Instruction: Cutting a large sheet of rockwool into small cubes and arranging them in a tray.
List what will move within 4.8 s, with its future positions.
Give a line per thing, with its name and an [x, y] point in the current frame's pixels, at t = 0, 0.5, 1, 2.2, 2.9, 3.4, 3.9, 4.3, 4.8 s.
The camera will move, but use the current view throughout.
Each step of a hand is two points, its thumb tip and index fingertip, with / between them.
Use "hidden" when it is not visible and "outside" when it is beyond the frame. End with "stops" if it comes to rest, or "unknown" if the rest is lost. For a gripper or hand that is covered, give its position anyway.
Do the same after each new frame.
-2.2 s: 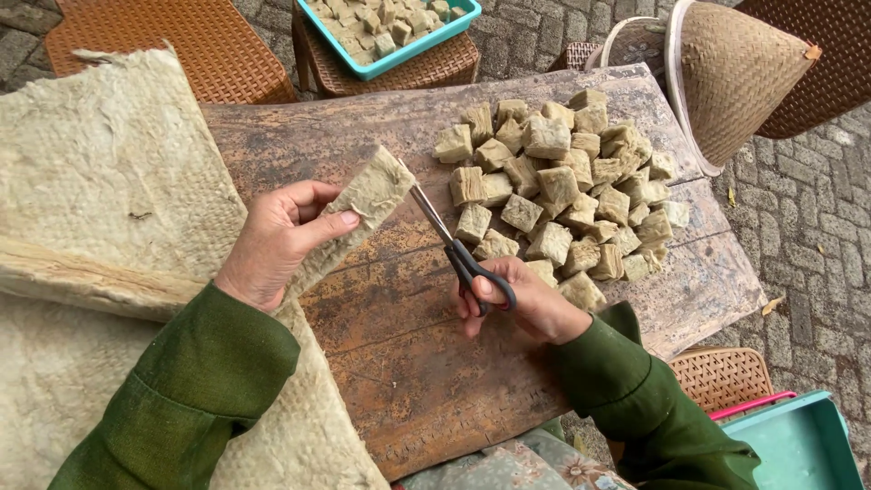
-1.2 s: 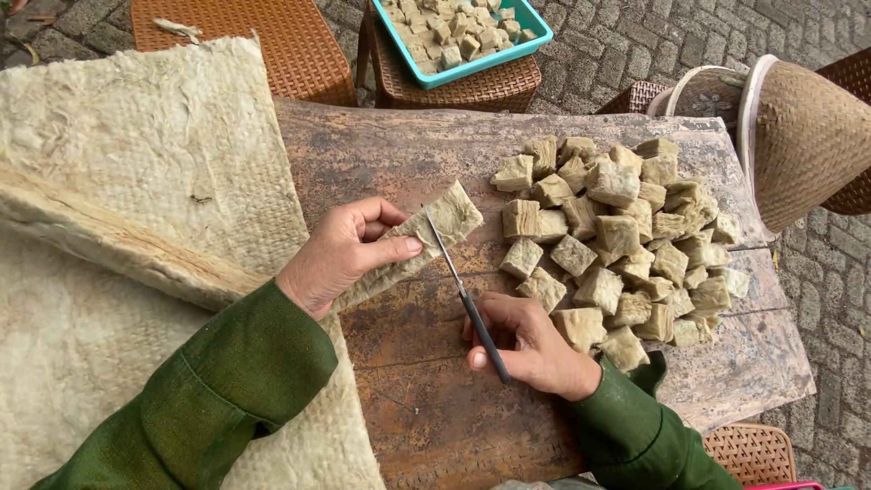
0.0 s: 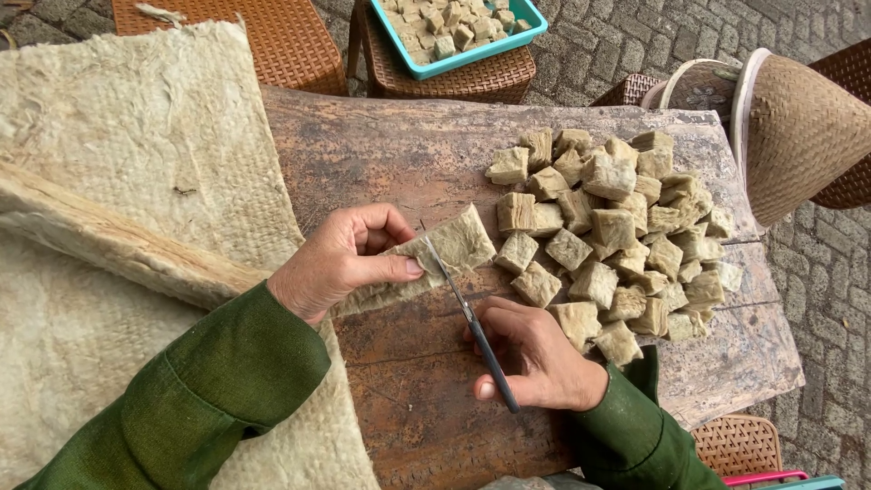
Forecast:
left hand: [417, 272]/[415, 253] [413, 263]/[409, 247] [415, 267]/[410, 252] [423, 291]/[425, 275] [424, 297]/[422, 281] [423, 289]/[423, 274] [427, 297]/[427, 281] [427, 308]/[428, 295] [424, 299]/[425, 287]
right hand: [479, 397]/[484, 350] [486, 391]/[479, 347] [477, 385]/[511, 358] [467, 396]/[490, 342] [472, 399]/[492, 339] [466, 381]/[500, 350] [465, 388]/[500, 351] [467, 404]/[497, 353] [463, 387]/[495, 352]

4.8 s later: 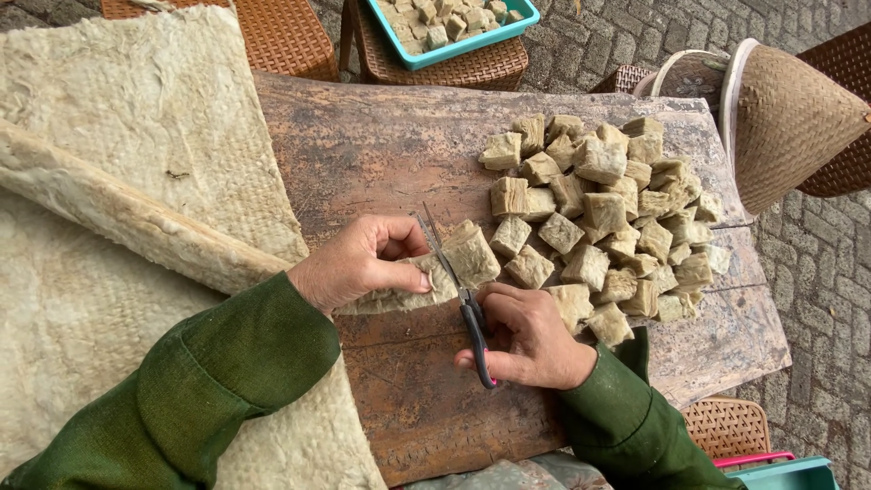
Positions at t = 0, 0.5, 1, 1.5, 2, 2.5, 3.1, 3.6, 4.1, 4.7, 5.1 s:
black-handled scissors: [464, 297] [472, 304] [539, 308] [558, 291] [599, 295] [562, 288] [562, 257] [489, 259] [502, 269] [501, 275] [497, 276]
long rockwool strip: [238, 268] [246, 272] [311, 273] [305, 276] [272, 270] [234, 252] [241, 260] [240, 249] [264, 243] stops
small rockwool cube: hidden hidden [559, 266] [564, 229] stops
left hand: [424, 282]/[425, 270] [435, 294]/[436, 277] [491, 312]/[491, 255] [491, 302]/[496, 256] [475, 281]/[472, 236] [462, 291]/[466, 247] [447, 233]/[429, 187] [437, 218]/[418, 185] [453, 240]/[439, 197] [455, 248]/[444, 205] [456, 249]/[445, 208]
right hand: [463, 370]/[494, 336] [471, 378]/[504, 340] [527, 365]/[544, 361] [555, 336]/[539, 352] [561, 332]/[543, 335] [569, 341]/[555, 360] [580, 327]/[545, 330] [510, 328]/[485, 306] [507, 346]/[526, 303] [512, 356]/[518, 299] [505, 353]/[534, 321]

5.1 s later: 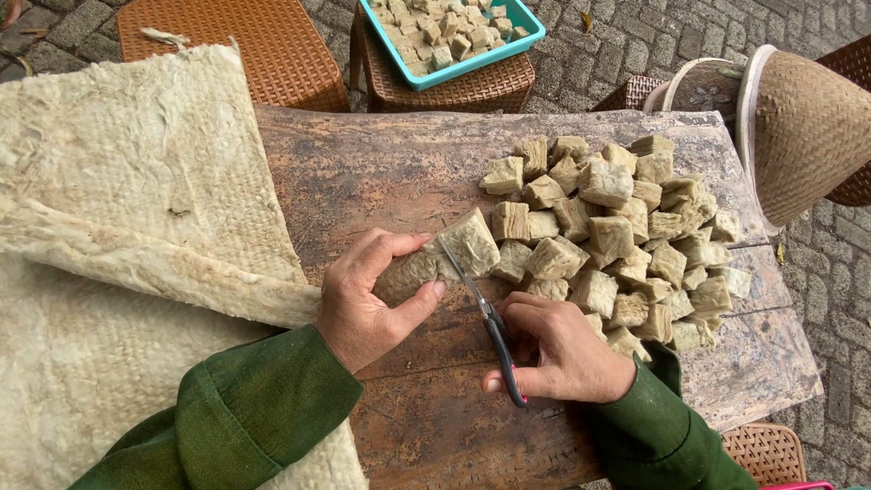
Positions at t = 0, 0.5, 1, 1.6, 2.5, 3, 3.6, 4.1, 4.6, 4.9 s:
black-handled scissors: [486, 310] [489, 311] [487, 306] [483, 308] [481, 317] [481, 326] [532, 343] [568, 323] stops
long rockwool strip: [238, 291] [245, 289] [249, 286] [246, 285] [242, 287] [247, 288] [313, 313] [391, 280] [378, 287] [314, 290]
small rockwool cube: hidden hidden hidden hidden hidden hidden [544, 297] [607, 280] stops
left hand: [439, 288]/[425, 247] [447, 300]/[435, 261] [442, 288]/[431, 245] [439, 288]/[435, 263] [440, 291]/[436, 285] [445, 299]/[436, 292] [483, 334]/[487, 286] [551, 299]/[548, 265] [541, 291]/[540, 255] [468, 259]/[464, 239]
right hand: [492, 394]/[527, 356] [494, 392]/[527, 343] [486, 374]/[512, 344] [486, 385]/[514, 337] [481, 398]/[513, 347] [477, 391]/[513, 356] [522, 410]/[544, 399] [552, 377]/[552, 380] [549, 363]/[550, 379] [545, 368]/[551, 386]

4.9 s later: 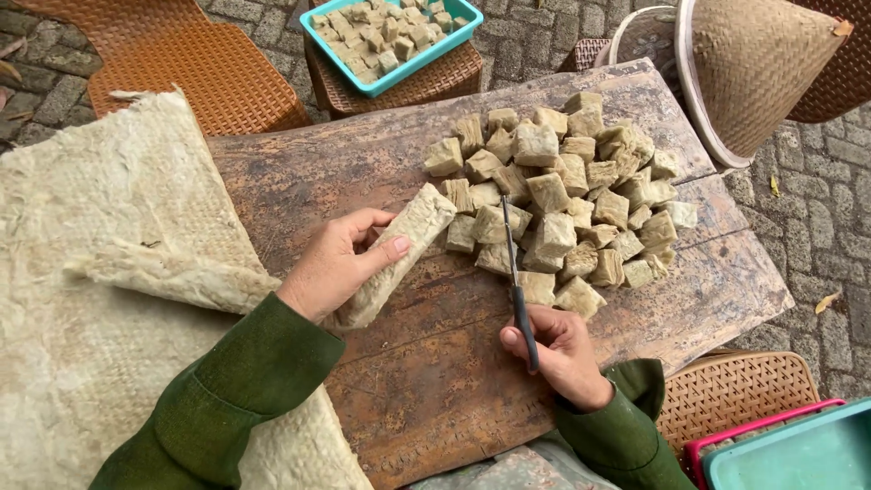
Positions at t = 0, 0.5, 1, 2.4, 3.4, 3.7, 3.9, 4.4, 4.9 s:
black-handled scissors: [516, 287] [527, 261] [421, 82] [416, 270] [416, 277] stops
long rockwool strip: [265, 295] [280, 299] [281, 303] [204, 299] [224, 294] stops
left hand: [405, 244]/[405, 228] [407, 268]/[400, 253] [397, 260]/[393, 248] [303, 211]/[307, 176] [359, 248]/[359, 213] [357, 251]/[356, 219] [354, 251]/[355, 219] [362, 263]/[369, 228] [363, 261]/[368, 225]
right hand: [505, 335]/[517, 352] [552, 324]/[568, 312] [449, 131]/[457, 139] [424, 325]/[422, 325] [412, 340]/[417, 319] [409, 342]/[423, 322] [408, 338]/[428, 330] [411, 349]/[419, 324] [408, 341]/[421, 323]

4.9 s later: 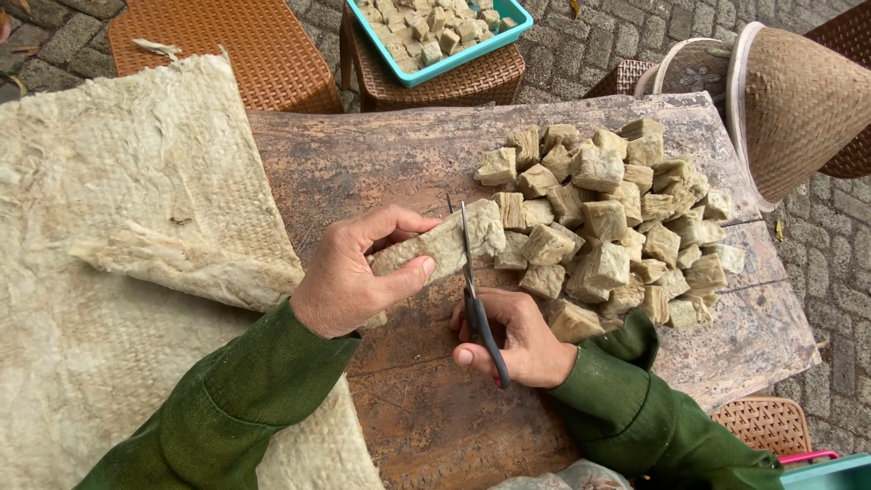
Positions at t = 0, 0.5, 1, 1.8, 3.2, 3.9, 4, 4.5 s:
left hand: [429, 266]/[438, 228] [429, 265]/[437, 228] [428, 270]/[438, 235] [427, 272]/[435, 240] [424, 268]/[422, 244] stops

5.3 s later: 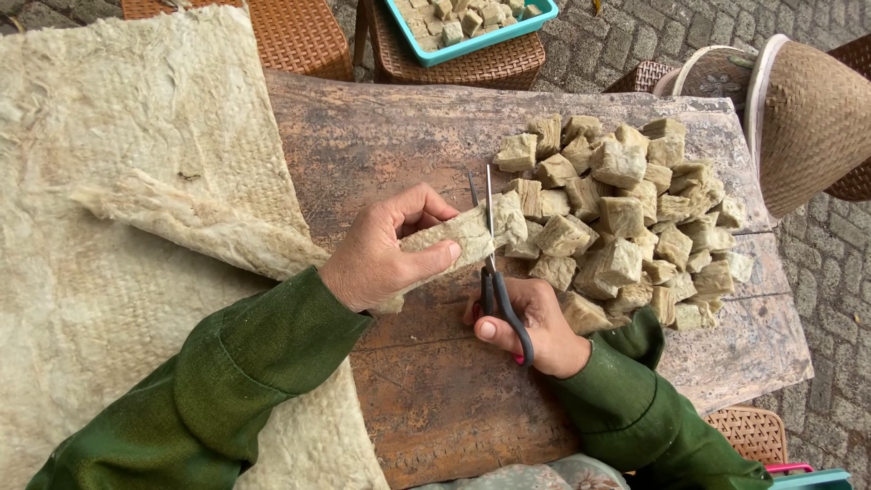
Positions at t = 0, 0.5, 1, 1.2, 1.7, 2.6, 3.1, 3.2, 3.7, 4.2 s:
black-handled scissors: [490, 265] [492, 269] [491, 262] [490, 264] [492, 268] [547, 249] [612, 247] [590, 250] [541, 242] [495, 270]
long rockwool strip: [299, 259] [299, 255] [298, 257] [298, 256] [299, 260] [313, 256] [336, 256] [344, 246] [270, 267] hidden
small rockwool cube: hidden hidden hidden hidden [508, 224] [493, 197] stops
left hand: [456, 251]/[454, 231] [456, 255]/[457, 233] [455, 249]/[451, 228] [454, 250]/[453, 229] [455, 252]/[454, 235] [458, 276]/[483, 222] [475, 301]/[504, 253] [478, 302]/[508, 258] [396, 341]/[420, 318] [233, 342]/[209, 333]
right hand: [478, 329]/[473, 322] [487, 344]/[470, 315] [480, 326]/[487, 321] [478, 327]/[483, 321] [485, 332]/[486, 331] [524, 312]/[512, 315] [551, 287]/[543, 274] [533, 293]/[542, 258] [515, 284]/[508, 274] [502, 316]/[521, 309]

